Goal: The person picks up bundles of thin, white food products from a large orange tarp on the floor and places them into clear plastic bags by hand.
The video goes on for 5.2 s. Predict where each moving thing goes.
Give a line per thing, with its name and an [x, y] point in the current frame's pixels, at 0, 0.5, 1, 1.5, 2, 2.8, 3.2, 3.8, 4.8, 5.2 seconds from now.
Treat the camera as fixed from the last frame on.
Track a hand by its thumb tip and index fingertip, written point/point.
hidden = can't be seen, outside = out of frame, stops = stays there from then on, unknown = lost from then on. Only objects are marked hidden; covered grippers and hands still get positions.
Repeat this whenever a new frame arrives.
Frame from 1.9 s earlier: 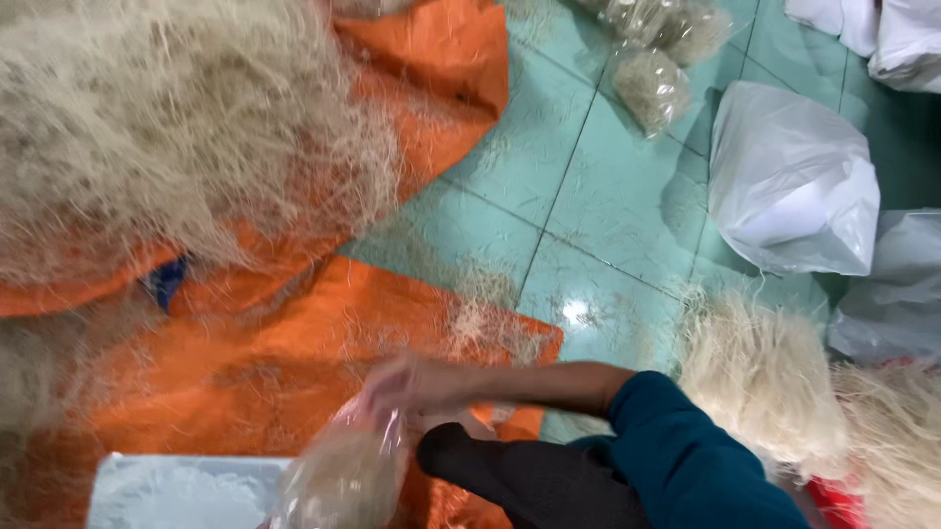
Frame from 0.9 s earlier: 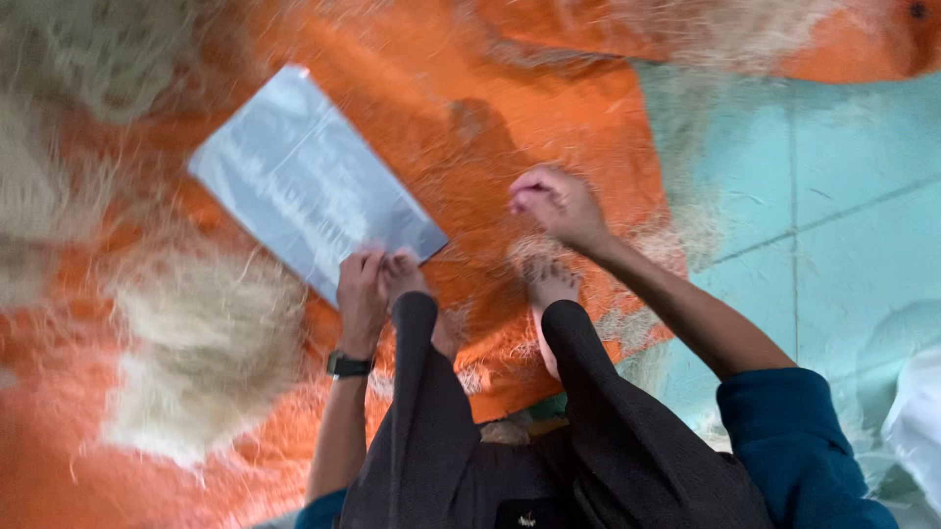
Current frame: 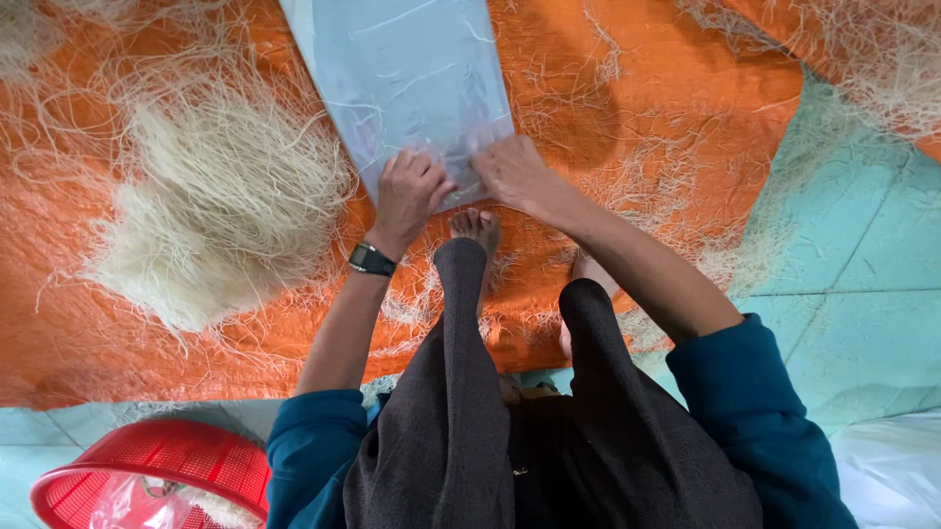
empty clear plastic bag: [400, 73] [400, 73] [400, 73] [407, 82] [409, 82] [405, 89] [404, 92] [414, 95] [428, 73] [428, 73]
left hand: [457, 195]/[440, 186] [457, 201]/[440, 190] [462, 201]/[446, 177] [438, 178]/[438, 183] [447, 178]/[444, 183] [430, 189]/[438, 188] [419, 192]/[433, 178] [396, 196]/[404, 175] [259, 303]/[162, 345] [224, 313]/[160, 325]
right hand: [472, 178]/[482, 179] [472, 193]/[474, 173] [476, 176]/[487, 173] [435, 194]/[456, 171] [442, 183]/[456, 175] [446, 177]/[466, 178] [436, 190]/[446, 167] [442, 191]/[461, 187] [499, 206]/[498, 191] [260, 312]/[245, 268]

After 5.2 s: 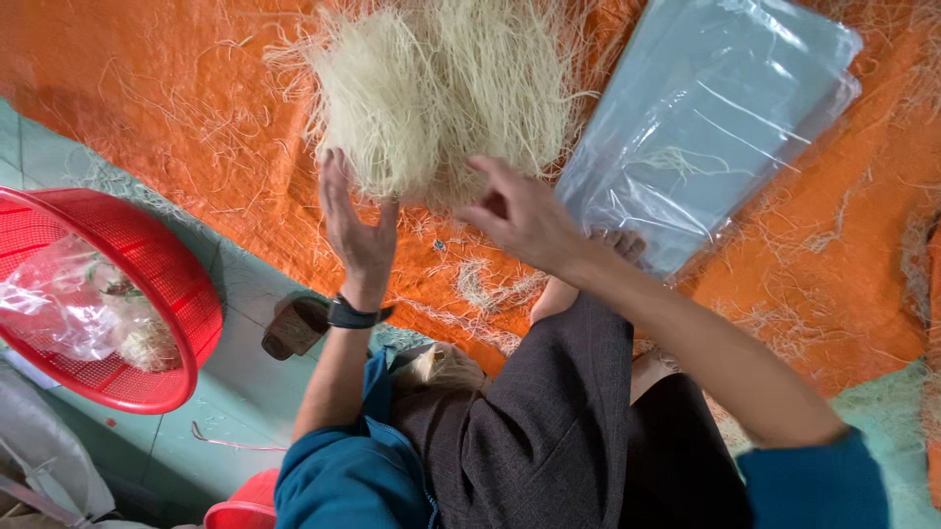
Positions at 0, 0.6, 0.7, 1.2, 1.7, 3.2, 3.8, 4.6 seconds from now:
bundle of thin white noodles: [419, 110] [443, 117] [445, 120] [557, 184] [833, 375] [746, 303] [753, 304] [733, 289]
left hand: [395, 192]/[337, 159] [454, 211]/[409, 178] [443, 210]/[408, 176] [447, 184]/[440, 154] [640, 276]/[656, 274] [713, 278]/[708, 278] [725, 346]/[771, 311] [705, 287]/[671, 250]
right hand: [461, 228]/[469, 176] [461, 174]/[473, 162] [471, 178]/[474, 166] [635, 280]/[642, 289] [770, 391]/[763, 393] [756, 356]/[735, 368] [755, 343]/[729, 351] [924, 415]/outside

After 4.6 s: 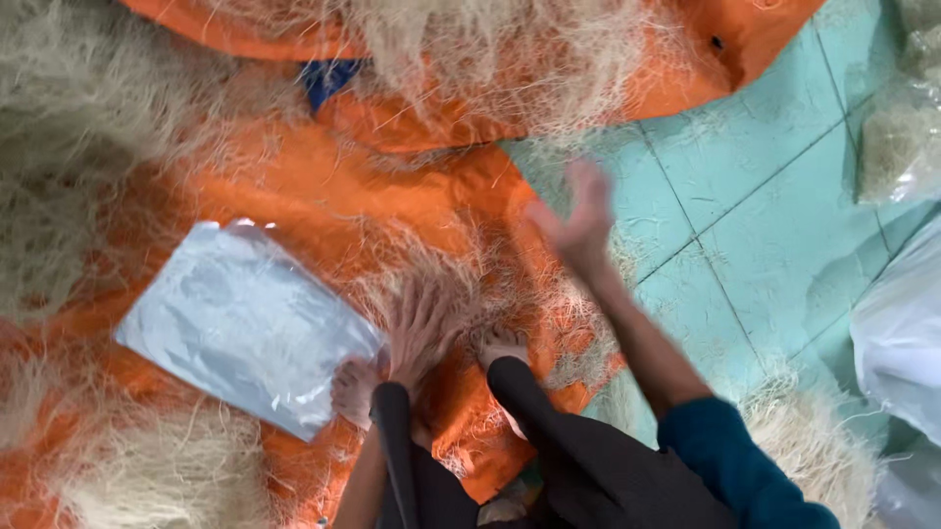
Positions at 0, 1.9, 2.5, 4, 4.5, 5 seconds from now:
tangled clump of white noodles: hidden [539, 101] [580, 246] [597, 208] [567, 220] [496, 288]
left hand: [388, 346]/[347, 368] [501, 122]/[517, 45] [576, 230]/[560, 182] [591, 252]/[582, 185] [570, 276]/[535, 168] [497, 392]/[487, 347]
right hand: [525, 208]/[569, 175] [573, 98]/[566, 75] [561, 242]/[556, 196] [682, 202]/[608, 157] [594, 218]/[594, 219] [538, 269]/[530, 261]

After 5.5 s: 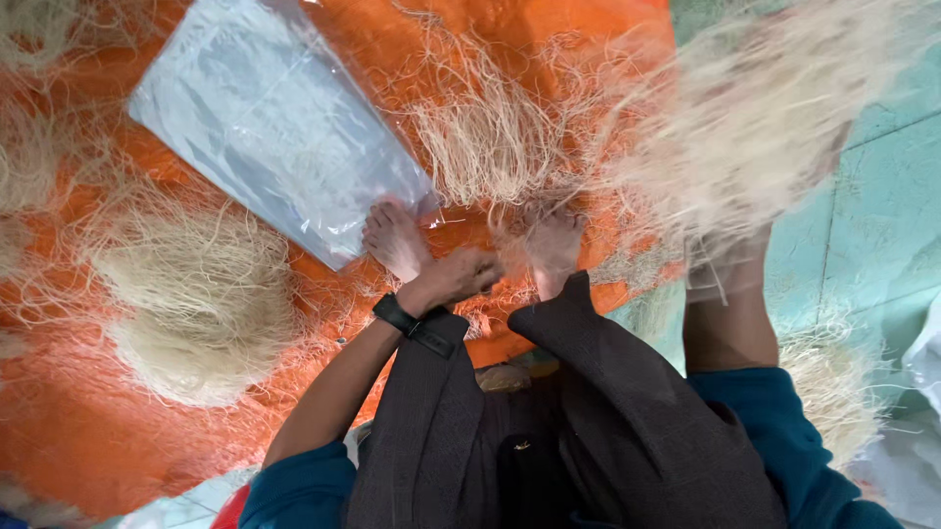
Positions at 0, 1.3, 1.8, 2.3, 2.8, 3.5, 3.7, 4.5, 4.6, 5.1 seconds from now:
tangled clump of white noodles: [750, 125] [458, 171] stops
handful of thin white noodles: hidden hidden [165, 358] [165, 358] [189, 353] [166, 370] [160, 372] [144, 368] [136, 367] [232, 150]
left hand: [501, 285]/[492, 295] [254, 384]/[164, 419] [243, 376]/[180, 407] [234, 404]/[181, 422] [225, 409]/[172, 432] [236, 401]/[183, 424] [233, 409]/[182, 427] [252, 357]/[227, 356] [246, 365]/[203, 378] [251, 377]/[215, 358]
right hand: [660, 138]/[660, 103] [406, 268]/[393, 215] [245, 382]/[188, 369] [247, 379]/[191, 366] [240, 352]/[238, 348] [226, 380]/[209, 376] [196, 391]/[203, 368] [196, 333]/[192, 347] [179, 342]/[189, 343] [298, 162]/[318, 205]

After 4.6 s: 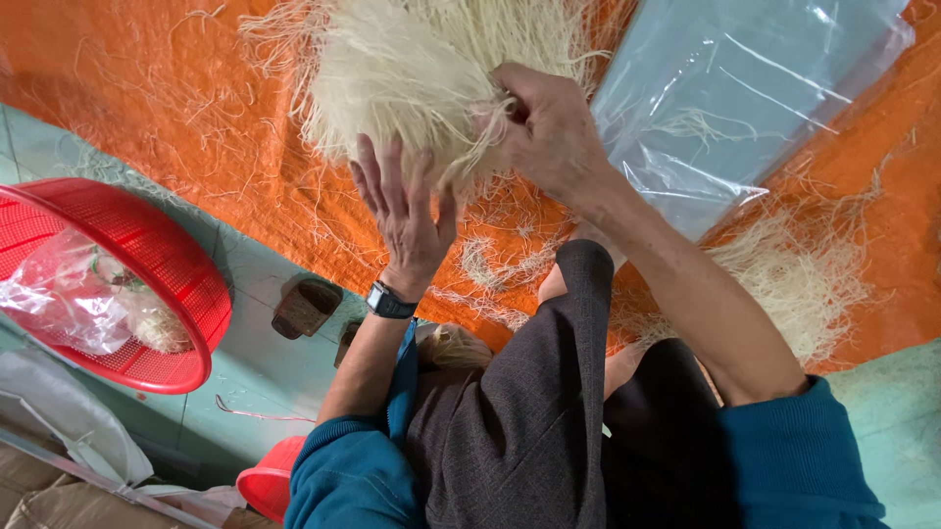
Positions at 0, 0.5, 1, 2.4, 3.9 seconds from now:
handful of thin white noodles: [426, 76] outside [838, 350] [825, 310] [831, 286]
left hand: [451, 182]/[427, 154] [423, 187]/[432, 137] [757, 405]/[778, 366] [785, 338]/[759, 325] [510, 142]/[507, 103]
right hand: [484, 113]/[507, 136] outside/[912, 301] [729, 410]/[699, 406] [777, 358]/[764, 359] [516, 141]/[531, 111]

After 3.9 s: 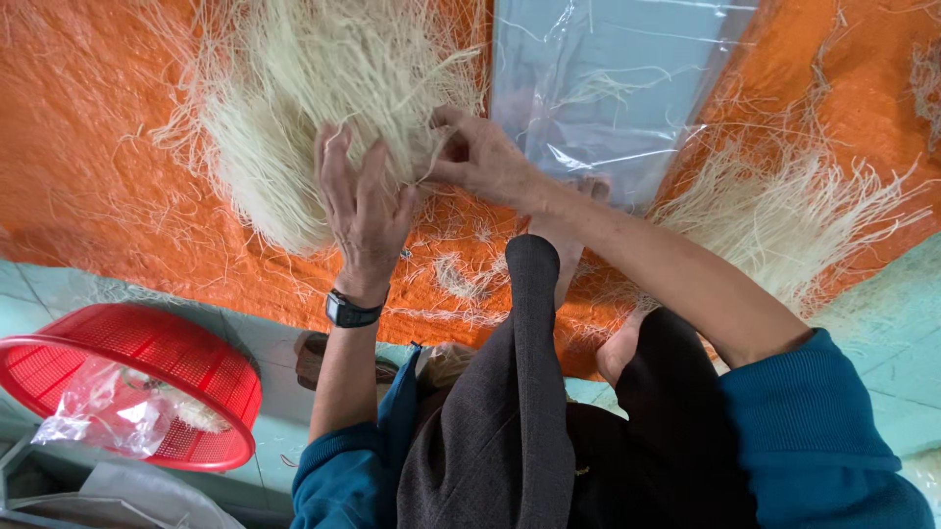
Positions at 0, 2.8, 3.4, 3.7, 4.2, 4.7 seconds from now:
bundle of thin white noodles: hidden [772, 246] [748, 225] [766, 233] [766, 233] [757, 238]
left hand: [412, 178]/[386, 148] [685, 322]/[738, 304] [703, 318]/[756, 301] [605, 191]/[618, 155] [733, 264]/[716, 173] [768, 276]/[733, 176]
right hand: [416, 176]/[425, 141] [755, 342]/[719, 332] [757, 297]/[749, 293] [836, 314]/[847, 302] [865, 299]/[883, 259] [771, 264]/[843, 246]

